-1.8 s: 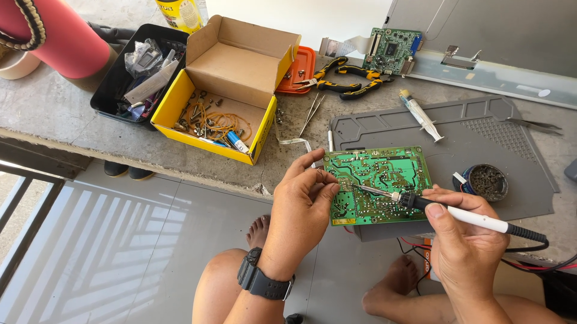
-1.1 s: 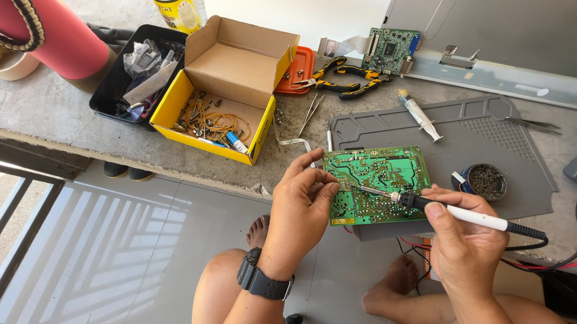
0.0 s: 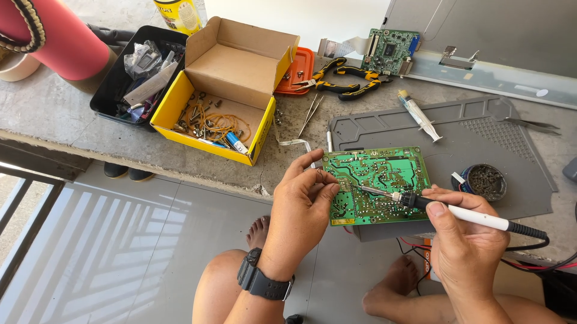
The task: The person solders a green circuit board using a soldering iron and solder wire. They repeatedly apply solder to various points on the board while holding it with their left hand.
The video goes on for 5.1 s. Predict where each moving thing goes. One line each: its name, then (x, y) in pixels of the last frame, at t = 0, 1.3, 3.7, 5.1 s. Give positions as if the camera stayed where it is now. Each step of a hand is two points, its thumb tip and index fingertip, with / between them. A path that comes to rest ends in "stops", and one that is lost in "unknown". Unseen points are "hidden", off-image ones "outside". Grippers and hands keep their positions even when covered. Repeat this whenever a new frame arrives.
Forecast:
white and black soldering iron: (453, 212) (451, 211) (496, 220) (462, 218)
left hand: (333, 186)/(336, 191) (311, 170)/(311, 170) (301, 243)/(304, 240) (286, 177)/(286, 152)
right hand: (436, 205)/(440, 203) (431, 202)/(435, 198) (475, 208)/(481, 211) (442, 214)/(449, 208)

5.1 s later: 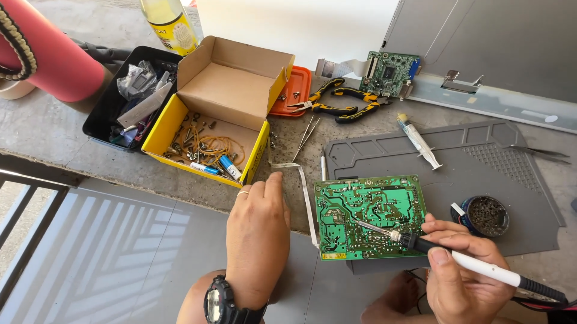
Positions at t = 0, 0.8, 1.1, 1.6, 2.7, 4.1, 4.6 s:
large green circuit board: (371, 218) (371, 218) (371, 218) (371, 218) (370, 217) (367, 216) (361, 203)
white and black soldering iron: (458, 258) (451, 259) (450, 257) (450, 258) (446, 257) outside outside
left hand: (279, 203)/(279, 178) (309, 211)/(312, 210) (310, 211)/(314, 210) (323, 219)/(319, 224) (323, 219)/(321, 221) (323, 216)/(321, 220) (468, 208)/(453, 216)
right hand: (437, 252)/(445, 245) (429, 247)/(435, 244) (429, 247)/(436, 245) (428, 247)/(436, 243) (422, 250)/(434, 242) outside outside

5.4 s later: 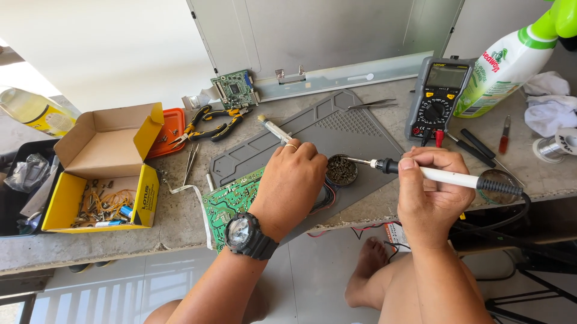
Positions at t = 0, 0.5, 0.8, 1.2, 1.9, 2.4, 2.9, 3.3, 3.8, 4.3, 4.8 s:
large green circuit board: (245, 200) (245, 200) (245, 200) (257, 206) (263, 207) stops
white and black soldering iron: (433, 174) (432, 175) (429, 173) (344, 193) (322, 213) (325, 213) (324, 212) (320, 211) stops
left hand: (311, 168)/(313, 179) (316, 164)/(312, 178) (318, 163)/(310, 174) (204, 214)/(207, 217) (210, 231)/(210, 237) stops
right hand: (410, 159)/(416, 162) (410, 159)/(416, 162) (407, 158)/(412, 161) (334, 188)/(334, 188) (307, 209)/(315, 205) (312, 209)/(317, 208) (310, 208)/(315, 206) (307, 207)/(313, 206) stops

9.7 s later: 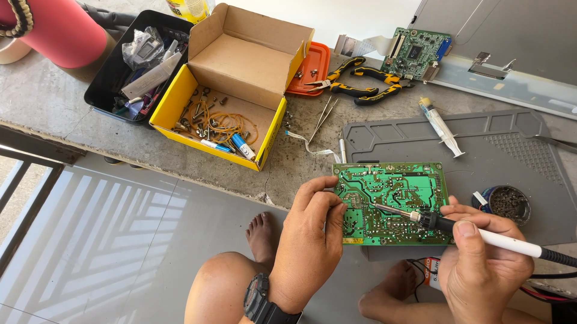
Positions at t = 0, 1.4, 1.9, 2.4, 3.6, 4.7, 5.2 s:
right hand: (464, 223)/(468, 223) (460, 223)/(463, 222) (460, 223)/(463, 222) (460, 222)/(464, 222) (460, 221)/(461, 221) (461, 221)/(459, 222) (458, 221)/(456, 223)

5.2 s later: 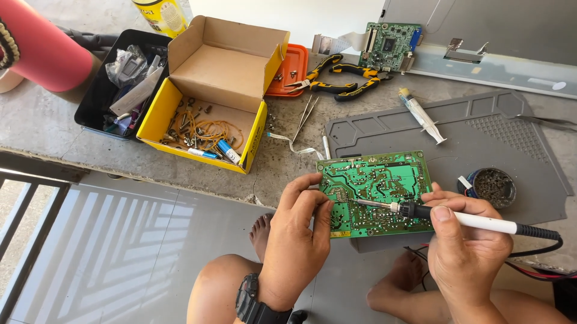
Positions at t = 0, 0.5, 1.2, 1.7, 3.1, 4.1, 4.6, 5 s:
right hand: (441, 208)/(440, 210) (441, 208)/(441, 209) (446, 207)/(448, 209) (449, 206)/(454, 207) stops

